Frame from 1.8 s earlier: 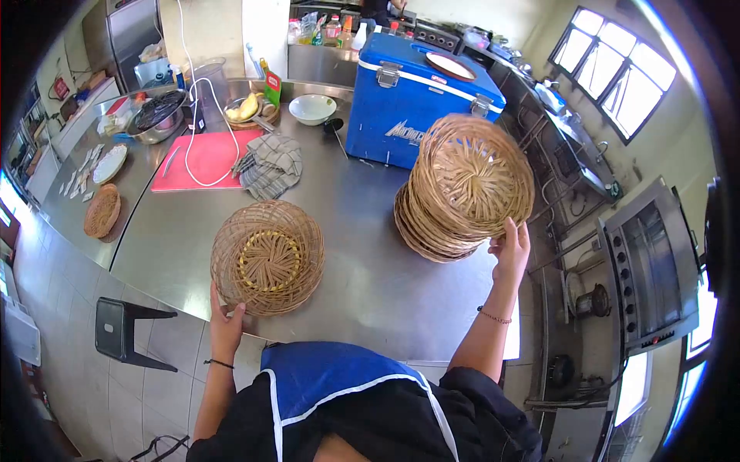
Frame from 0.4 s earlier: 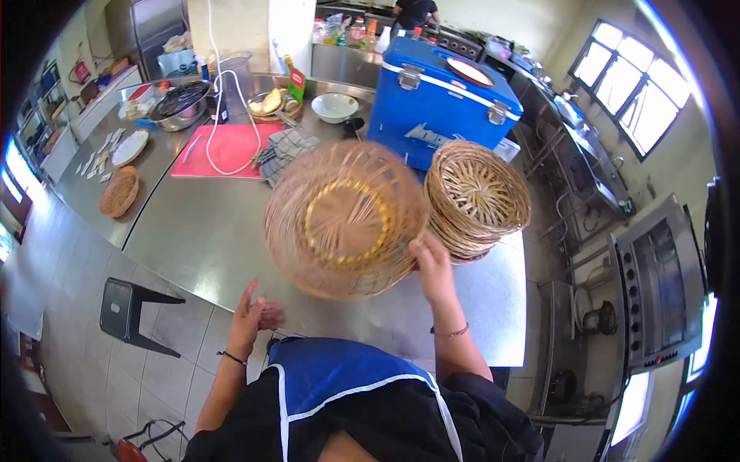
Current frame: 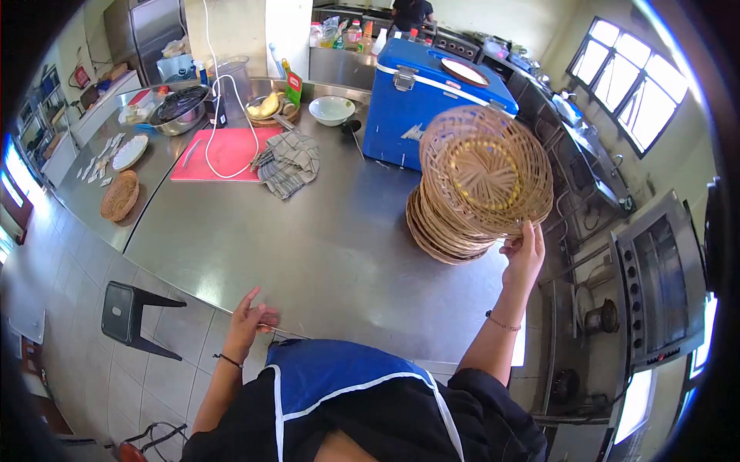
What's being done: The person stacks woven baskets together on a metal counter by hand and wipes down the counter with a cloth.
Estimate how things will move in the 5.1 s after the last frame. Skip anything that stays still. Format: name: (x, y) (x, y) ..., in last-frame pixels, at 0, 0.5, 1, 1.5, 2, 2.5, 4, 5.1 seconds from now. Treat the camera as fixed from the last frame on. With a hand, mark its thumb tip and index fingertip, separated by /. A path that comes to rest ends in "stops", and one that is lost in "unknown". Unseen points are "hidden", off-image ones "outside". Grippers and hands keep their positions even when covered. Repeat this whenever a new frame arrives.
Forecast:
wicker basket with yellow ring: (486, 172) (482, 187) stops
small orange-brown woven basket: (119, 196) (119, 196) (119, 196) (119, 196) (150, 200) (240, 220) (496, 182) (496, 182)
gray checked cloth: (287, 163) (287, 163) (287, 163) (287, 163) (287, 163) (287, 163) (305, 143) (263, 282)
left hand: (263, 305)/(258, 287) (249, 292)/(244, 277) (152, 244)/(148, 236) (124, 220)/(114, 211) (145, 229)/(142, 229) (197, 268)/(198, 248) (219, 261)/(205, 239) (216, 268)/(211, 247)
right hand: (529, 220)/(522, 216) (555, 252)/(560, 237) (320, 232)/(319, 221) (244, 262)/(244, 249) (220, 262)/(222, 250) (245, 266)/(247, 254) (299, 145)/(310, 137) (252, 303)/(253, 286)

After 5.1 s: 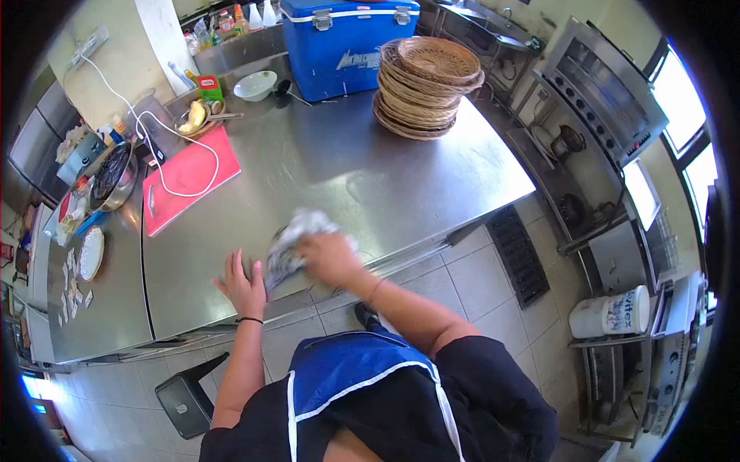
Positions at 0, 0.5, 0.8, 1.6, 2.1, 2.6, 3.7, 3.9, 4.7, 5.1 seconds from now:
gray checked cloth: (306, 244) (365, 208) (431, 174) (454, 167) (466, 163) (315, 259) (114, 280) (128, 343) (128, 341) (177, 243)
left hand: (257, 264)/(239, 251) (261, 266)/(244, 253) (261, 267)/(246, 261) (385, 226)/(371, 212) (389, 240)/(376, 225) (308, 434)/(294, 431) (205, 412)/(199, 411) (205, 405)/(200, 404) (186, 398)/(180, 394) (180, 412)/(174, 405)
right hand: (310, 269)/(301, 254) (360, 232)/(358, 211) (437, 193)/(428, 172) (450, 98)/(455, 86) (463, 171)/(464, 157) (319, 281)/(306, 258) (115, 288)/(112, 282) (133, 344)/(126, 349) (138, 348)/(127, 347) (178, 255)/(173, 240)

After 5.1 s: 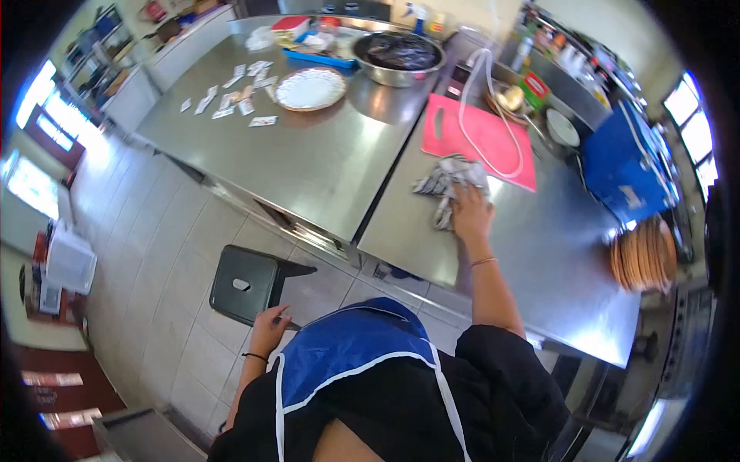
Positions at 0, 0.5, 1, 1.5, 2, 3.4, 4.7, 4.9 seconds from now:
gray checked cloth: (453, 188) (404, 252) (542, 229) (559, 166) (564, 206) (589, 338) (631, 318) (634, 296)
left hand: (290, 319)/(287, 307) (330, 282)/(334, 266) (409, 236)/(411, 216) (412, 229)/(411, 215) (412, 231)/(412, 216) (554, 315)/(560, 296) (552, 315)/(559, 292) (560, 310)/(563, 288)
right hand: (454, 202)/(458, 184) (390, 268)/(393, 238) (536, 234)/(548, 216) (553, 159)/(564, 155) (555, 203)/(571, 197) (577, 344)/(591, 330) (626, 318)/(637, 303) (630, 295)/(638, 282)

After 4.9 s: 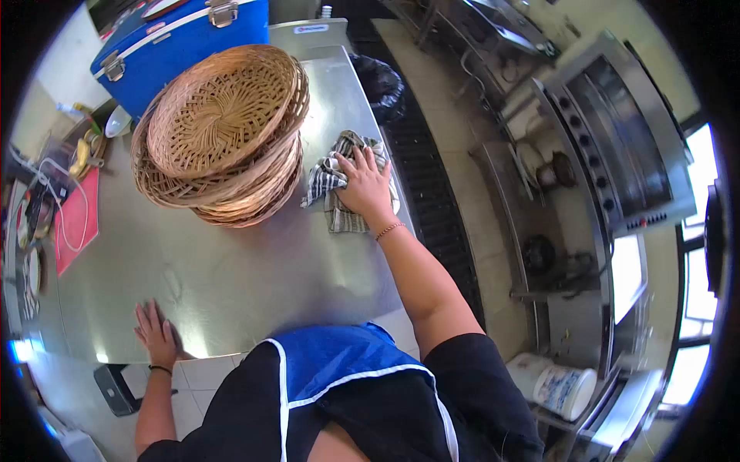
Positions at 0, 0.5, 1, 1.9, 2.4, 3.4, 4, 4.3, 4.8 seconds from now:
gray checked cloth: (350, 182) (322, 94) (323, 83) (370, 262) (331, 297) (358, 138) (397, 310) (322, 332) (165, 360)
left hand: (169, 324)/(150, 303) (260, 299)/(229, 279) (260, 298)/(228, 279) (252, 312)/(233, 293) (252, 316)/(232, 298) (251, 317)/(232, 298) (285, 391)/(263, 380) (306, 457)/(298, 453) (268, 447)/(259, 439)
right hand: (337, 189)/(340, 155) (315, 93)/(316, 76) (315, 83)/(321, 65) (366, 275)/(361, 243) (330, 310)/(302, 282) (350, 135)/(358, 111) (415, 321)/(384, 312) (330, 335)/(289, 332) (169, 363)/(142, 367)

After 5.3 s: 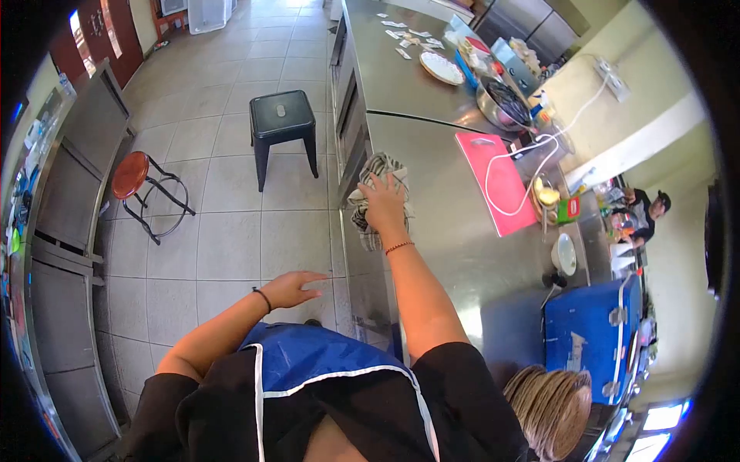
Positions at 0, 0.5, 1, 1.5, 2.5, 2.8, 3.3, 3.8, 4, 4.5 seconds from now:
gray checked cloth: (379, 199) (378, 122) (424, 119) (427, 100) (404, 80) (400, 75) (402, 62) (400, 65) (402, 74) (420, 93)
left hand: (320, 296)/(326, 278) (257, 219)/(259, 213) (265, 127)/(270, 124) (290, 94)/(291, 94) (333, 71)/(336, 72) (358, 36)/(360, 39) (361, 36)/(372, 37) stops
right hand: (375, 204)/(361, 185) (375, 124)/(377, 106) (419, 114)/(433, 111) (419, 96)/(434, 89) (393, 84)/(404, 68) (390, 79)/(401, 63) (393, 64)/(402, 56) (388, 67)/(398, 57) (401, 78)/(411, 68) (417, 90)/(433, 90)

